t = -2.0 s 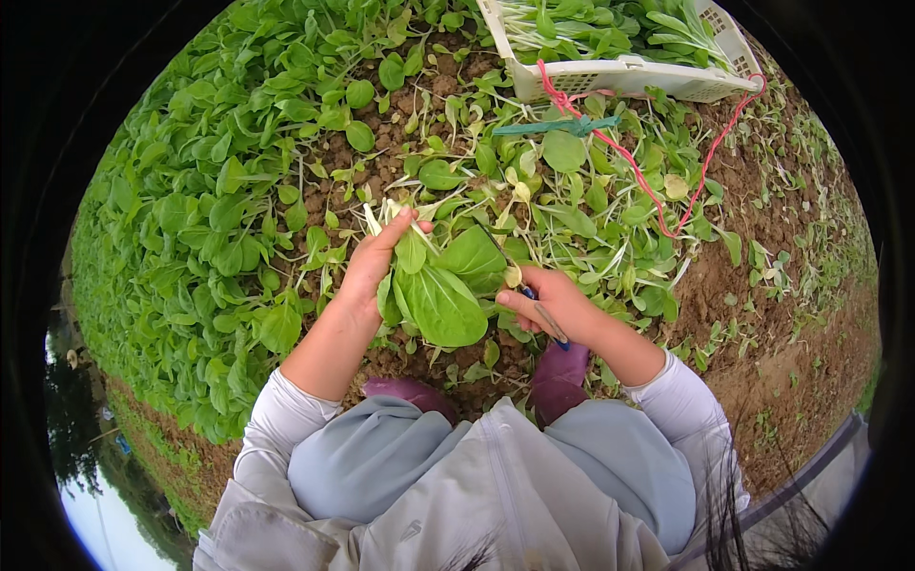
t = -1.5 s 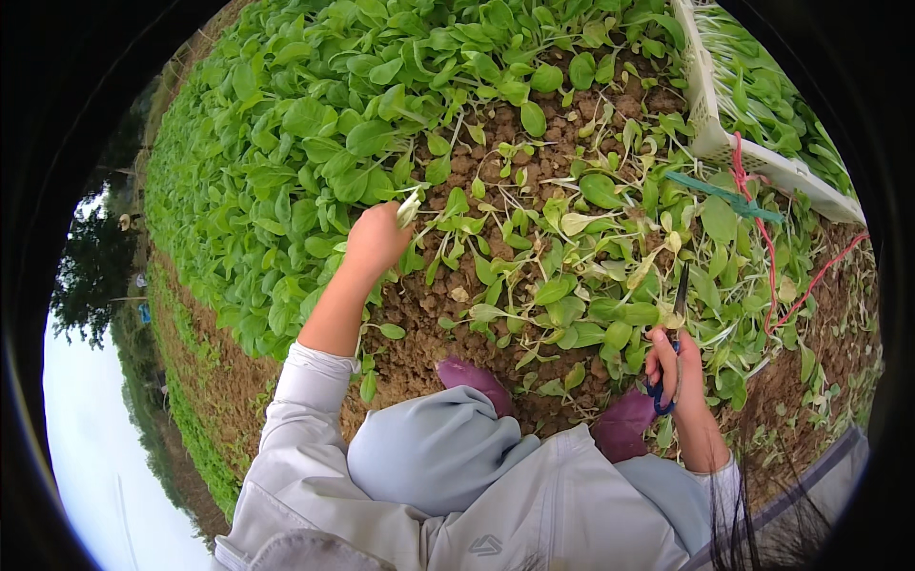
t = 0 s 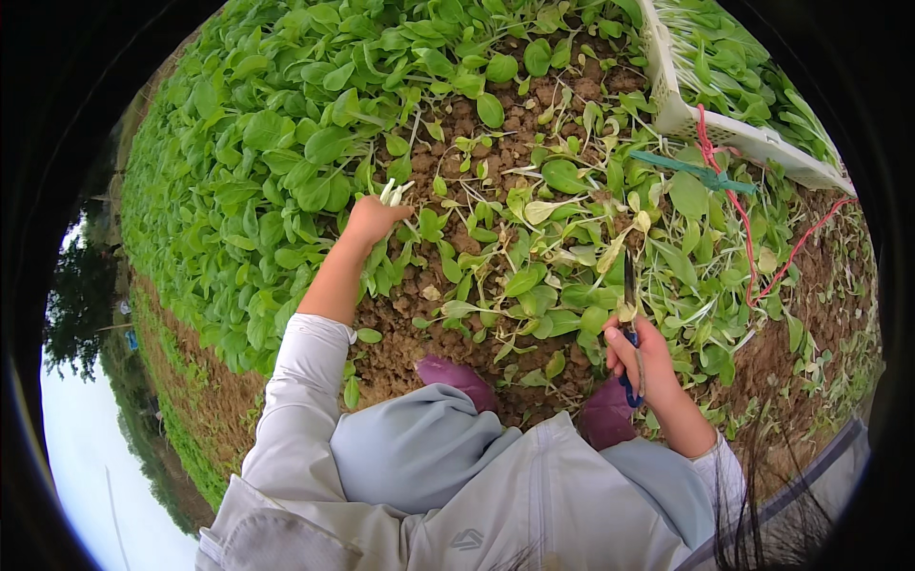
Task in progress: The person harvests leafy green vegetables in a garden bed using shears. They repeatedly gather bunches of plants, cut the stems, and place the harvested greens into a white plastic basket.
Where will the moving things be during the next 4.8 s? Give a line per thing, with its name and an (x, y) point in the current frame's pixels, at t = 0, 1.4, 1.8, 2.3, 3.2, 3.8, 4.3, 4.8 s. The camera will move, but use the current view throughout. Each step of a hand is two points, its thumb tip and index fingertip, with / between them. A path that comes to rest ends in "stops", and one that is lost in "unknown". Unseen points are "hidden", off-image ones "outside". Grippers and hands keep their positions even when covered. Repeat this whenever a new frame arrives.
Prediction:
blue-handled shears: (629, 323) (648, 301) (625, 313) (610, 309) (618, 327) (614, 329) (584, 342) (591, 340)
bunch of leafy greens: (386, 226) (521, 279) (520, 278) (519, 273) (404, 262) (401, 259) (469, 281) (501, 291)
left hand: (411, 213)/(394, 220) (527, 205)/(541, 213) (524, 214)/(536, 222) (536, 222)/(537, 231) (424, 247)/(403, 243) (420, 237)/(407, 245) (514, 266)/(507, 271) (553, 285)/(540, 290)
right hand: (606, 332)/(606, 330) (646, 296)/(623, 309) (609, 321)/(605, 314) (589, 317)/(591, 322) (598, 334)/(598, 334) (594, 337)/(595, 337) (572, 353)/(573, 360) (575, 351)/(580, 355)

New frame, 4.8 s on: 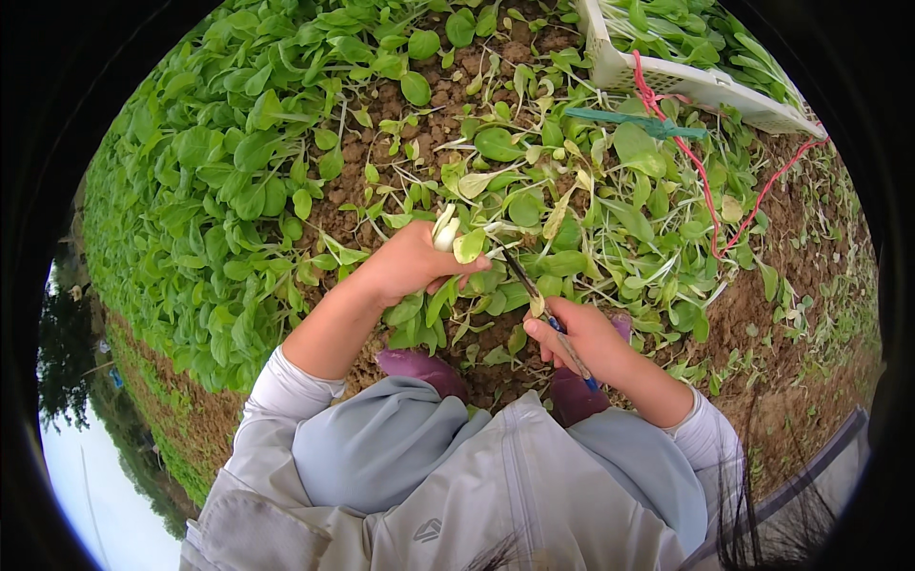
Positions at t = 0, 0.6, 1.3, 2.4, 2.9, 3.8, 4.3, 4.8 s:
blue-handled shears: (543, 313) (545, 303) (590, 248) (552, 268) (589, 261) (567, 291) (535, 310) (566, 294)
bunch of leafy greens: (436, 274) (444, 277) (460, 299) (477, 314) (320, 237) (303, 268) (420, 269) (432, 281)
left hand: (490, 260)/(479, 267) (466, 280)/(454, 267) (487, 310)/(498, 299) (518, 311)/(528, 303) (339, 226)/(315, 231) (317, 237)/(314, 247) (463, 248)/(462, 244) (462, 267)/(456, 269)
right hand: (526, 327)/(534, 329) (532, 312)/(533, 320) (543, 266)/(559, 253) (510, 284)/(509, 241) (551, 273)/(562, 256) (538, 313)/(541, 294) (522, 321)/(527, 325) (551, 300)/(550, 306)

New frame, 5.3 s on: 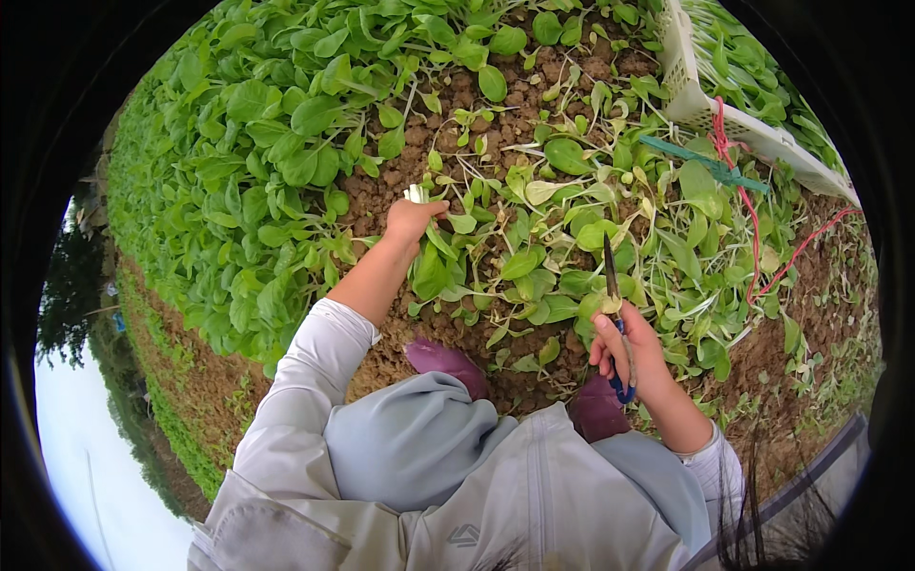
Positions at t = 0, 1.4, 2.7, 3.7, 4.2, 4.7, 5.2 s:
blue-handled shears: (615, 313) (592, 326) (595, 328) (596, 337) (586, 331) (601, 319) (621, 283)
bunch of leafy greens: (429, 246) (513, 292) (314, 253) (381, 109) (375, 149) (500, 281) (542, 309)
left hand: (447, 202)/(443, 213) (557, 292)/(543, 281) (315, 205)/(322, 207) (384, 103)/(385, 103) (408, 150)/(399, 140) (551, 275)/(553, 271) (553, 243)/(568, 246)
right hand: (598, 318)/(594, 322) (572, 337)/(589, 339) (581, 343)/(585, 342) (582, 352)/(588, 347) (575, 348)/(578, 344) (584, 329)/(597, 316) (587, 301)/(605, 278)

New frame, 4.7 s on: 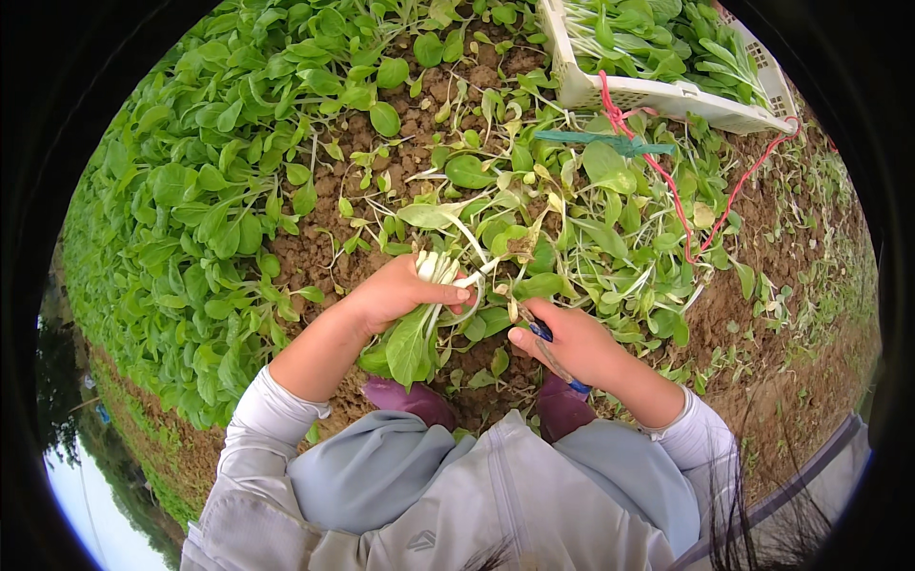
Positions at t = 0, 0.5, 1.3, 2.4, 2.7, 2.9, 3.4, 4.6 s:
blue-handled shears: (529, 323) (539, 284) (549, 252) (524, 317) (536, 298) (560, 275) (576, 268) (575, 290)
bunch of leafy greens: (419, 311) (465, 329) (465, 329) (428, 286) (429, 291) (436, 296) (445, 293) (452, 306)
left hand: (466, 294)/(470, 289) (459, 263)/(477, 262) (473, 270)/(490, 264) (398, 238)/(398, 197) (399, 246)/(399, 204) (406, 250)/(407, 206) (447, 257)/(440, 210) (466, 271)/(456, 237)
right hand: (512, 338)/(527, 320) (508, 310)/(522, 283) (530, 279)/(518, 281) (531, 313)/(510, 360) (521, 309)/(520, 340) (513, 303)/(531, 288) (544, 293)/(554, 264) (560, 297)/(565, 260)

